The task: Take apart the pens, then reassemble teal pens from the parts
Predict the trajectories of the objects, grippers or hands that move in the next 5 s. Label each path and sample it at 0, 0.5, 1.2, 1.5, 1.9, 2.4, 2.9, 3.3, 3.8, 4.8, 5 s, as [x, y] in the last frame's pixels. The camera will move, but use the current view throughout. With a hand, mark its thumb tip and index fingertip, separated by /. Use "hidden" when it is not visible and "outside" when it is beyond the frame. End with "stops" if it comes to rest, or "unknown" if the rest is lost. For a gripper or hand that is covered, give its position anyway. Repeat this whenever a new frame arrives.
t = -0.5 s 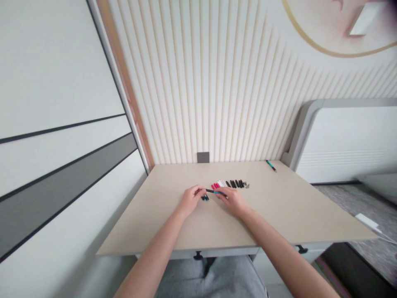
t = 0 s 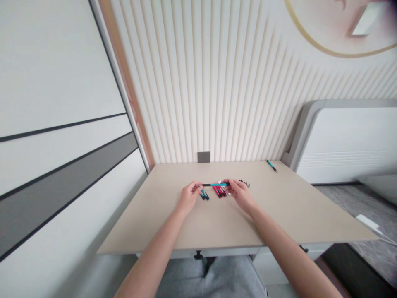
assembled teal and black pen: [216, 185] [217, 186] [216, 184] [216, 187] [215, 184] [217, 188] [219, 189] [240, 166] [264, 163] [268, 163] [269, 164]
left hand: [203, 188]/[203, 186] [203, 188]/[203, 186] [204, 189]/[204, 190] [204, 189]/[204, 191] [202, 188]/[203, 190] [205, 191]/[206, 190] [211, 198]/[212, 197] [210, 195]/[210, 201] [216, 201]/[212, 207] [218, 202]/[216, 208] [219, 203]/[216, 209]
right hand: [230, 181]/[224, 182] [231, 184]/[227, 185] [233, 179]/[225, 181] [227, 184]/[227, 192] [225, 186]/[222, 183] [228, 183]/[228, 193] [221, 192]/[219, 192] [238, 171]/[236, 172] [265, 167]/[267, 171] [272, 170]/[271, 171] [273, 169]/[272, 170]

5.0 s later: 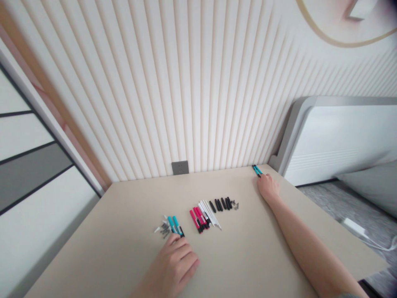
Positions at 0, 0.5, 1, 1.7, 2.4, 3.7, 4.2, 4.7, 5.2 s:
left hand: [198, 259]/[195, 270] [191, 252]/[188, 263] [163, 227]/[166, 229] [159, 232]/[165, 228] [158, 232]/[165, 228] [157, 226]/[161, 219] [161, 227]/[163, 221] [152, 225]/[156, 225] [155, 227]/[155, 229]
right hand: [262, 179]/[261, 179] [264, 180]/[262, 181] [263, 179]/[261, 179] [236, 204]/[231, 201] [233, 209]/[228, 205] [238, 206]/[233, 204] [237, 206]/[233, 204] [238, 206]/[233, 204] [243, 205]/[238, 203]

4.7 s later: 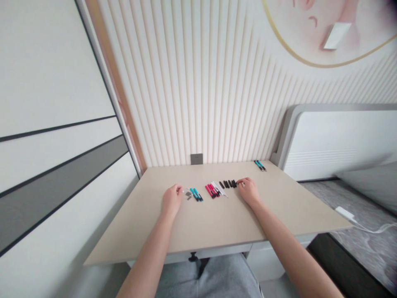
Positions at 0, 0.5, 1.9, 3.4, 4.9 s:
black pen grip section: hidden hidden [231, 184] [191, 187] [193, 191]
left hand: [181, 188]/[182, 189] [182, 191]/[182, 193] [185, 191]/[186, 192] [192, 189]/[193, 188] [194, 193]/[195, 191]
right hand: [241, 183]/[237, 183] [244, 183]/[241, 182] [229, 186]/[228, 186] [198, 193]/[194, 189] [205, 188]/[201, 188]

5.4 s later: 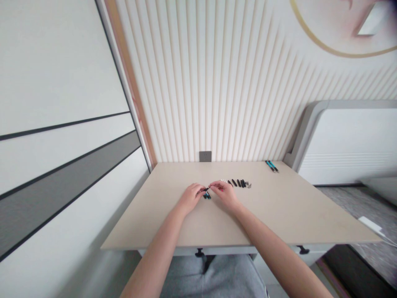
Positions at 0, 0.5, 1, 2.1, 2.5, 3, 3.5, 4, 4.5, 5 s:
right hand: [212, 187]/[210, 187] [214, 186]/[210, 183] [235, 189]/[233, 188] [235, 189]/[233, 190] [234, 188]/[233, 191] [234, 189]/[232, 192] [234, 189]/[232, 190] [235, 189]/[233, 191] [237, 190]/[235, 192] [238, 187]/[236, 189]

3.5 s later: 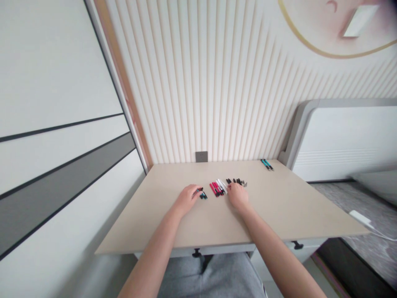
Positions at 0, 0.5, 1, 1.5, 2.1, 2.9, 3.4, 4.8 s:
white ink refill: [225, 186] [225, 186] [225, 186] [227, 187] [218, 182] [214, 185] [214, 188] [208, 192]
right hand: [230, 188]/[228, 189] [231, 188]/[229, 190] [233, 189]/[231, 191] [234, 186]/[233, 188] [219, 180]/[219, 181] [213, 188]/[213, 188] [212, 190]/[212, 192] [211, 194]/[209, 197]

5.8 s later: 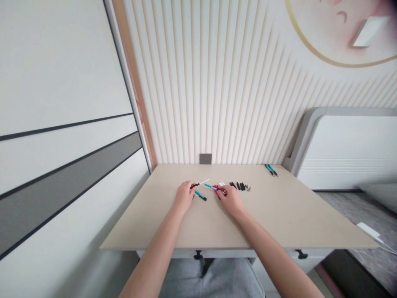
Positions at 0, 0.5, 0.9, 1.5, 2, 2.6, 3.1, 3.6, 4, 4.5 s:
black pen grip section: [195, 185] [196, 187] [199, 188] [202, 190] [203, 190] [195, 184] [189, 180] [190, 181] [196, 185] [203, 190]
white ink refill: [202, 183] [204, 186] [206, 188] hidden hidden [207, 186] [193, 175] [196, 177] [203, 184] hidden
teal pen barrel: [212, 187] [220, 182] [216, 187] [215, 189] [214, 188] [219, 182] [215, 190] [213, 192] [217, 183] [214, 189]
left hand: [197, 187]/[197, 186] [198, 189]/[199, 188] [201, 190]/[202, 189] [203, 192]/[204, 191] [204, 192]/[208, 188] [199, 192]/[207, 187] [189, 183]/[192, 179] [190, 184]/[194, 180] [194, 189]/[199, 186] [203, 192]/[207, 188]
right hand: [220, 191]/[218, 190] [228, 184]/[228, 182] [225, 186]/[223, 185] [224, 188]/[221, 186] [223, 187]/[221, 184] [228, 182]/[226, 180] [221, 194]/[219, 192] [221, 195]/[219, 195] [228, 185]/[226, 184] [224, 188]/[221, 186]

